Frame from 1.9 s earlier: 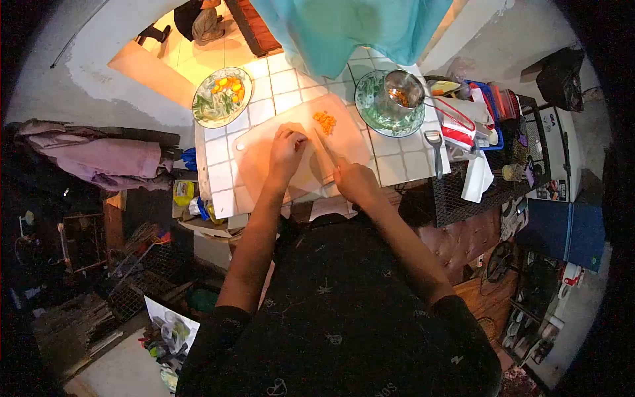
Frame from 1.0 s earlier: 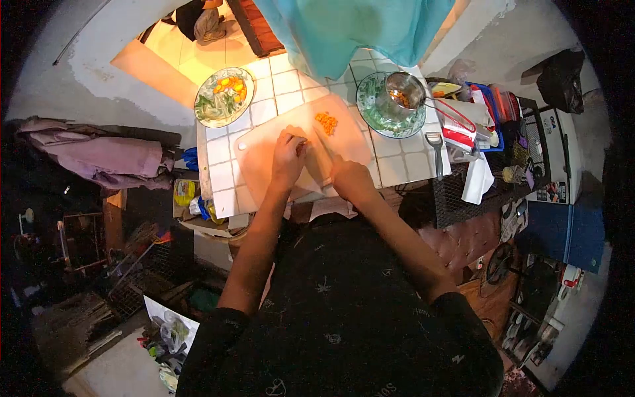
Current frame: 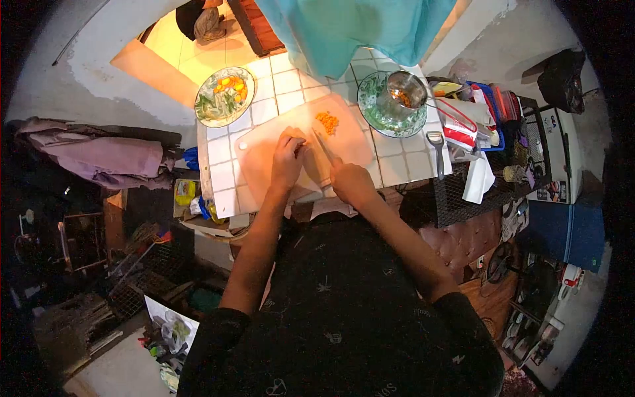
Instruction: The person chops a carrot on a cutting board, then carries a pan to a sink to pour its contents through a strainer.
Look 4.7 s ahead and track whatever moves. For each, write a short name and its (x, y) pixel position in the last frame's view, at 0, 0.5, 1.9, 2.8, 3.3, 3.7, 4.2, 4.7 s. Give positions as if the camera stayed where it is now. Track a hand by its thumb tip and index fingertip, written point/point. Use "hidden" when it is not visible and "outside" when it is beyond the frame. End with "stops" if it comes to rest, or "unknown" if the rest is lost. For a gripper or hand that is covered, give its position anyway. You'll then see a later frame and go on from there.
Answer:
right hand: (335, 171)/(340, 169) (330, 181)/(335, 176) (338, 170)/(345, 168) (333, 173)/(333, 146) (329, 178)/(328, 153) (335, 174)/(334, 148) (329, 177)/(327, 152) (329, 175)/(328, 149)

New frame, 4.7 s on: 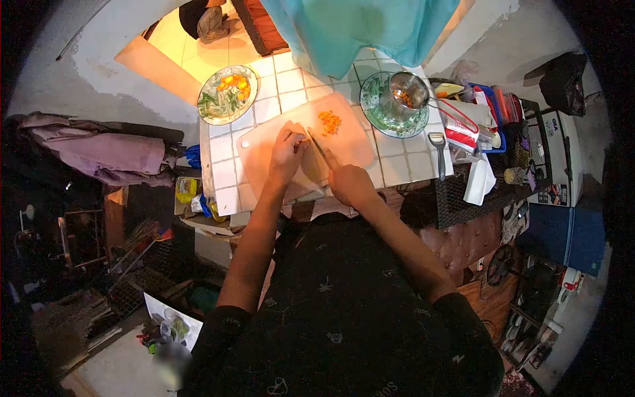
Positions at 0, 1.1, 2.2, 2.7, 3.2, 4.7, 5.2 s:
kitchen knife: (321, 152) (325, 161) (335, 158) (329, 148) (321, 152) stops
bunch of carrot sticks: hidden (292, 147) (310, 135) (306, 141) hidden hidden hidden
left hand: (305, 144)/(304, 139) (293, 144)/(289, 137) (308, 136)/(308, 127) (306, 139)/(306, 134) stops
right hand: (331, 174)/(330, 148) (337, 176)/(338, 170) (345, 174)/(351, 170) (338, 169)/(339, 151) (333, 172)/(327, 145) (331, 171)/(325, 143) (330, 178)/(324, 149)

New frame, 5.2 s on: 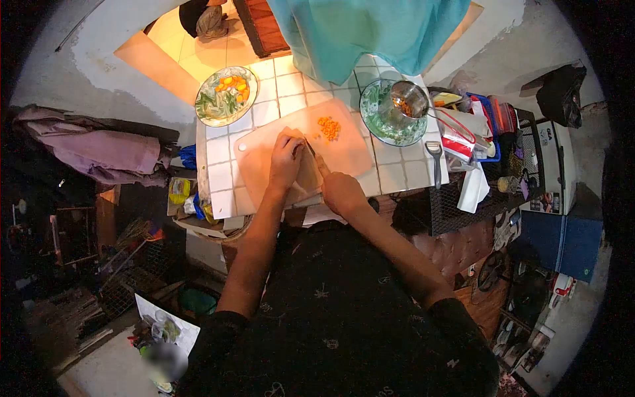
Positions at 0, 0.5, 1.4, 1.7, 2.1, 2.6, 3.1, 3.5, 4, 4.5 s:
kitchen knife: (316, 158) (321, 155) (333, 153) (333, 152) (315, 154) (318, 157) (312, 158) (314, 155) (311, 158) (327, 153)
bunch of carrot sticks: hidden (289, 153) (299, 151) (297, 148) (300, 145) (300, 146) hidden hidden hidden (294, 149)
left hand: (303, 146)/(301, 141) (288, 144)/(291, 137) (304, 151)/(303, 145) (297, 151)/(294, 145) (300, 149)/(299, 144) (301, 147)/(300, 143) (301, 148)/(300, 143) (299, 149)/(298, 143) stops
right hand: (328, 184)/(323, 155) (333, 180)/(326, 153) (340, 170)/(336, 143) (340, 171)/(336, 143) (329, 181)/(323, 153) (331, 181)/(325, 154) (325, 184)/(319, 155) (326, 183)/(323, 156) (323, 188)/(320, 158) (336, 178)/(332, 148)

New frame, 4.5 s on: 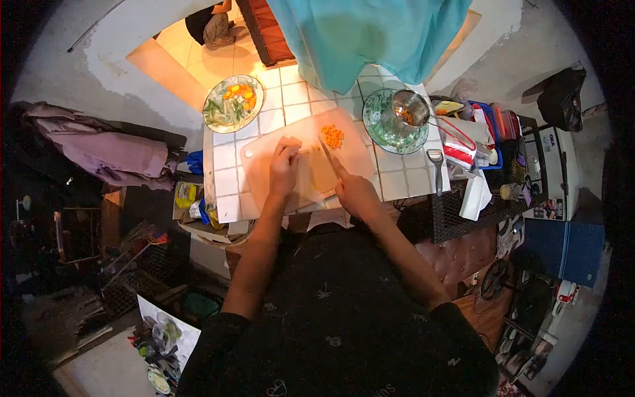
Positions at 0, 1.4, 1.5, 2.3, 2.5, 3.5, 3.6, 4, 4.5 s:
kitchen knife: (330, 161) (326, 165) (317, 179) (348, 165) (361, 174) (370, 158) (364, 164) (356, 169) (355, 167)
pink cutting board: (308, 161) (308, 161) (308, 161) (308, 161) (308, 161) (308, 161) (301, 164) (293, 170) (288, 174)
pile of diced carrot: (332, 137) (332, 137) (332, 137) (332, 137) (332, 137) (332, 137) (333, 140) (329, 146) (316, 140)
left hand: (300, 154)/(299, 149) (300, 152)/(300, 147) (287, 157)/(285, 149) (286, 171)/(279, 156) (281, 182)/(261, 171) (246, 185)/(233, 180) (244, 183)/(239, 181) (254, 195)/(253, 190) (246, 212)/(245, 197)
right hand: (339, 184)/(335, 156) (338, 189)/(334, 164) (331, 191)/(324, 169) (364, 183)/(368, 188) (377, 187)/(379, 185) (365, 182)/(379, 174) (362, 183)/(375, 171) (352, 191)/(363, 174) (359, 196)/(366, 181)

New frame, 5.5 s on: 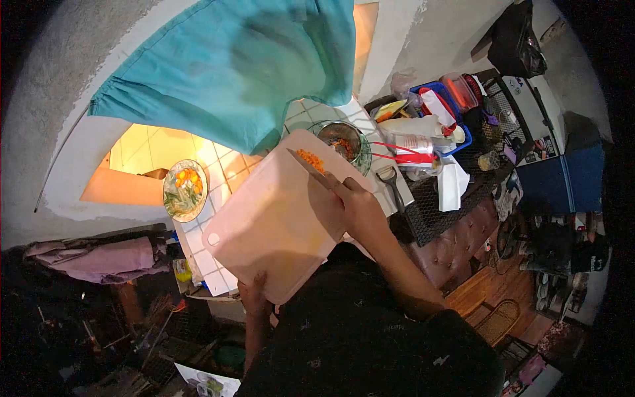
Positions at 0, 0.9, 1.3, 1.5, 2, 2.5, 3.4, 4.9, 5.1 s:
kitchen knife: (316, 175) (348, 155) (285, 227) (278, 232) (269, 217) (268, 213) (259, 215) (248, 229) (249, 229)
pink cutting board: (286, 214) (278, 213) (254, 240) (258, 233) (262, 220) stops
pile of diced carrot: (311, 161) (339, 151) (335, 148) stops
carrot chunk: hidden hidden hidden hidden hidden (196, 190) (240, 221) stops
left hand: (263, 272)/(252, 257) (249, 270)/(238, 253) (220, 282)/(223, 272) (228, 270)/(232, 261) (196, 236)/(191, 232) (196, 191)/(191, 189) (241, 222)/(238, 217) stops
right hand: (337, 198)/(330, 176) (370, 179)/(365, 162) (307, 233)/(303, 225) (297, 238)/(293, 232) (281, 224)/(282, 224) (279, 220)/(280, 221) (268, 231)/(258, 205) (259, 246)/(248, 223) (263, 248)/(248, 224)

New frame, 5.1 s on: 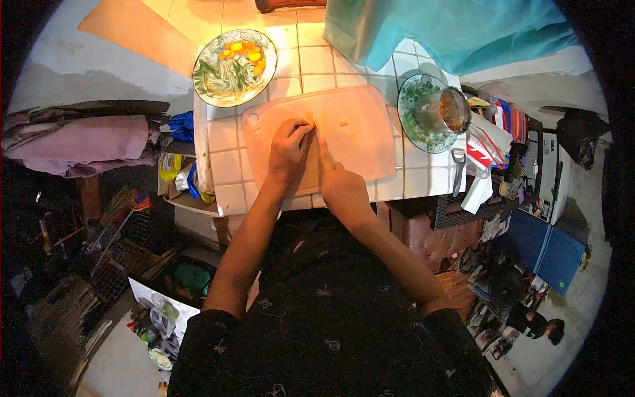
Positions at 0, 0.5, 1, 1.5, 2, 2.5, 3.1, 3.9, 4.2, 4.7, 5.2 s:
kitchen knife: (321, 147) (321, 144) (328, 136) (319, 145) (330, 138) (318, 141) (339, 143) (356, 145) (353, 143) (359, 142) (351, 147)
carrot chunk: (312, 129) (312, 127) (314, 129) (311, 128) (311, 131) (309, 129) (311, 127) (342, 125) stops
left hand: (312, 133)/(310, 127) (312, 133)/(310, 127) (313, 132)/(311, 127) (310, 133)/(309, 127) (308, 133)/(308, 127) (307, 133)/(308, 128) (310, 132)/(311, 123) (340, 127)/(340, 121) stops
right hand: (329, 176)/(328, 141) (327, 170)/(326, 135) (332, 170)/(336, 135) (325, 170)/(326, 138) (333, 170)/(337, 134) (324, 172)/(326, 138) (349, 175)/(348, 142) (359, 176)/(362, 143) (357, 175)/(359, 143) (359, 175)/(365, 141) (354, 178)/(358, 143)

